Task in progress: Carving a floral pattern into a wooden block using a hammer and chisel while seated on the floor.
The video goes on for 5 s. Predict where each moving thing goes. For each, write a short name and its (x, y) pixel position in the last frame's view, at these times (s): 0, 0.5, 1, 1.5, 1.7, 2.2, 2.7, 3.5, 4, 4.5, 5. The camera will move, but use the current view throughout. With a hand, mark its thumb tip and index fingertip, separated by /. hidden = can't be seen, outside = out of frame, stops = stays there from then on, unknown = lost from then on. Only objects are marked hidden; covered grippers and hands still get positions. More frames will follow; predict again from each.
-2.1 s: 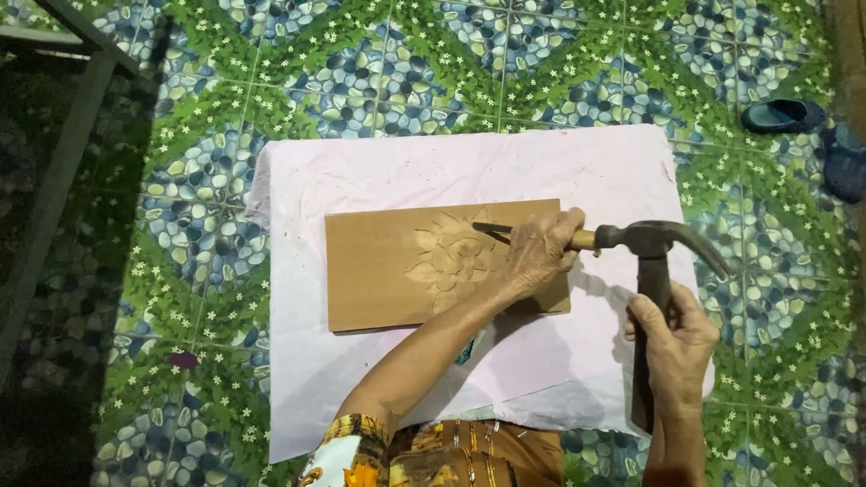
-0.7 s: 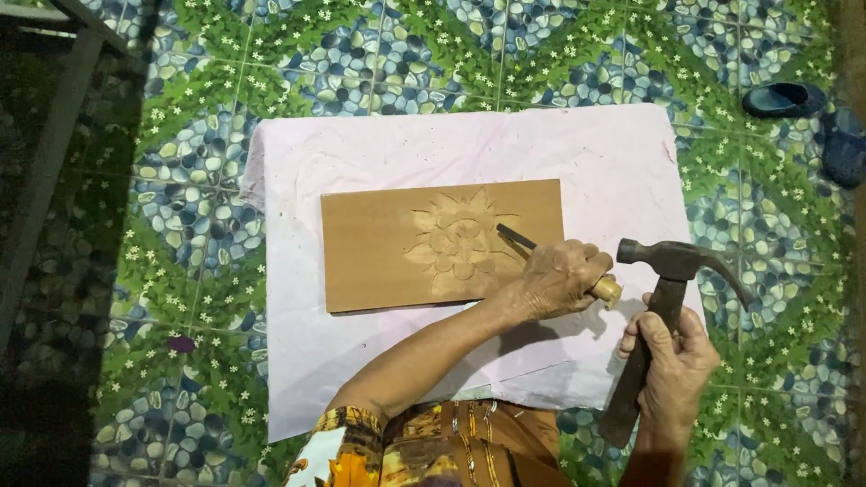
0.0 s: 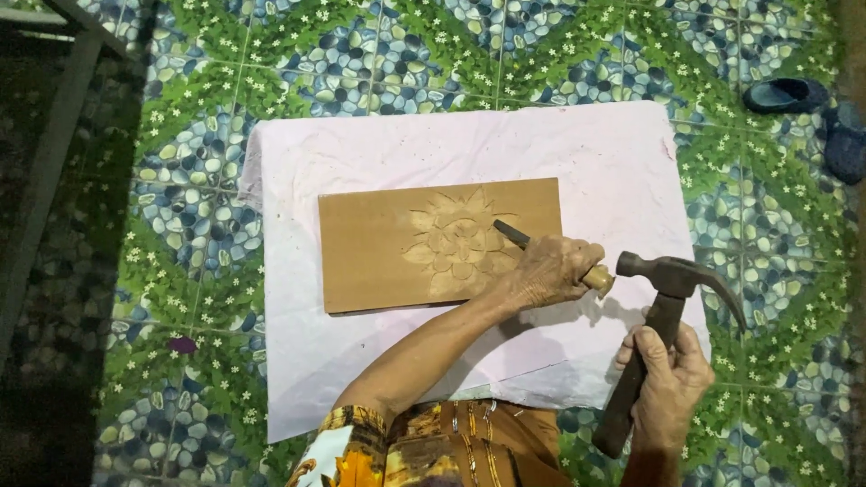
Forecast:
claw hammer with dark handle: (659, 325) (652, 343) (643, 346) (660, 352) (639, 346) (642, 354) (643, 357) (642, 347) (659, 340) (644, 340) (642, 336)
left hand: (592, 274)/(583, 269) (592, 276)/(578, 273) (596, 273)/(576, 276) (592, 272)/(573, 272) (586, 267)/(573, 269) (589, 270)/(574, 273) (582, 274)/(579, 269) (591, 266)/(580, 263) (578, 265)/(582, 254) (583, 262)/(582, 256) (592, 251)/(578, 252)
right hand: (642, 330)/(651, 314) (638, 351)/(642, 340) (626, 356)/(635, 344) (644, 357)/(653, 339) (621, 354)/(628, 336) (626, 363)/(628, 344) (625, 366)/(629, 357) (626, 352)/(634, 341) (644, 344)/(651, 332) (629, 344)/(634, 334) (626, 344)/(632, 328)

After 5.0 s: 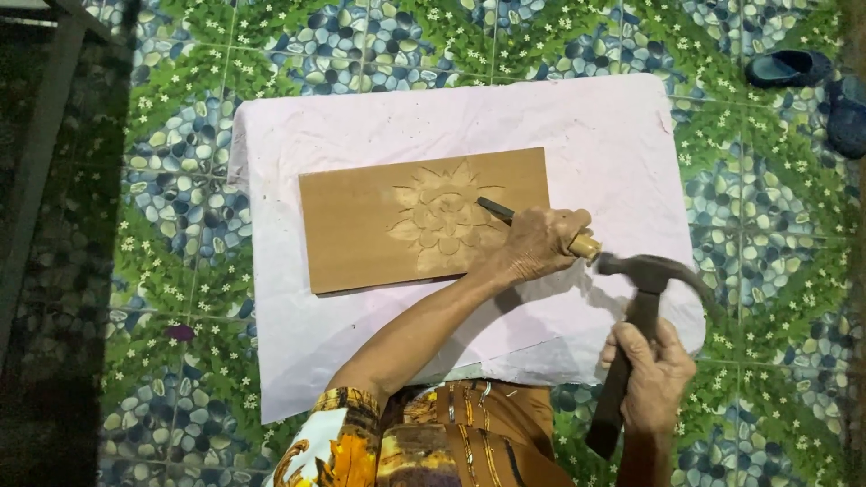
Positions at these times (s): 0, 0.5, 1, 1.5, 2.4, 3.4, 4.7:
claw hammer with dark handle: (640, 321) (650, 320) (655, 317) (642, 317) (604, 314) (566, 301) (675, 140)
wooden-handled chisel: (539, 226) (543, 225) (538, 226) (539, 223) (436, 194) (427, 192) (523, 144)
left hand: (589, 236)/(576, 237) (595, 230)/(580, 229) (586, 230)/(576, 231) (592, 234)/(579, 227) (458, 190)/(453, 179) (408, 161)/(403, 184) (566, 144)/(554, 146)
right hand: (624, 329)/(631, 312) (637, 323)/(643, 315) (643, 321)/(646, 311) (628, 319)/(629, 311) (596, 308)/(593, 292) (550, 286)/(566, 263) (649, 127)/(660, 77)

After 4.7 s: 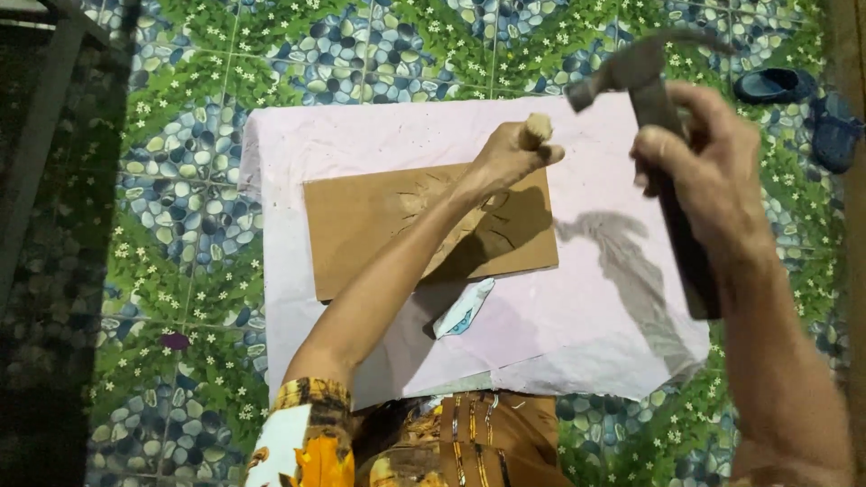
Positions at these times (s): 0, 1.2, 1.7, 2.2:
claw hammer with dark handle: (666, 152) (598, 59) (590, 58) (628, 202)
wooden-handled chisel: (520, 156) (500, 146) (493, 148) (434, 155)
left hand: (561, 155)/(550, 157) (535, 130)/(528, 121) (527, 128)/(518, 126) (438, 118)/(429, 138)
right hand: (641, 139)/(651, 92) (576, 83)/(567, 47) (568, 73)/(555, 42) (592, 183)/(596, 155)

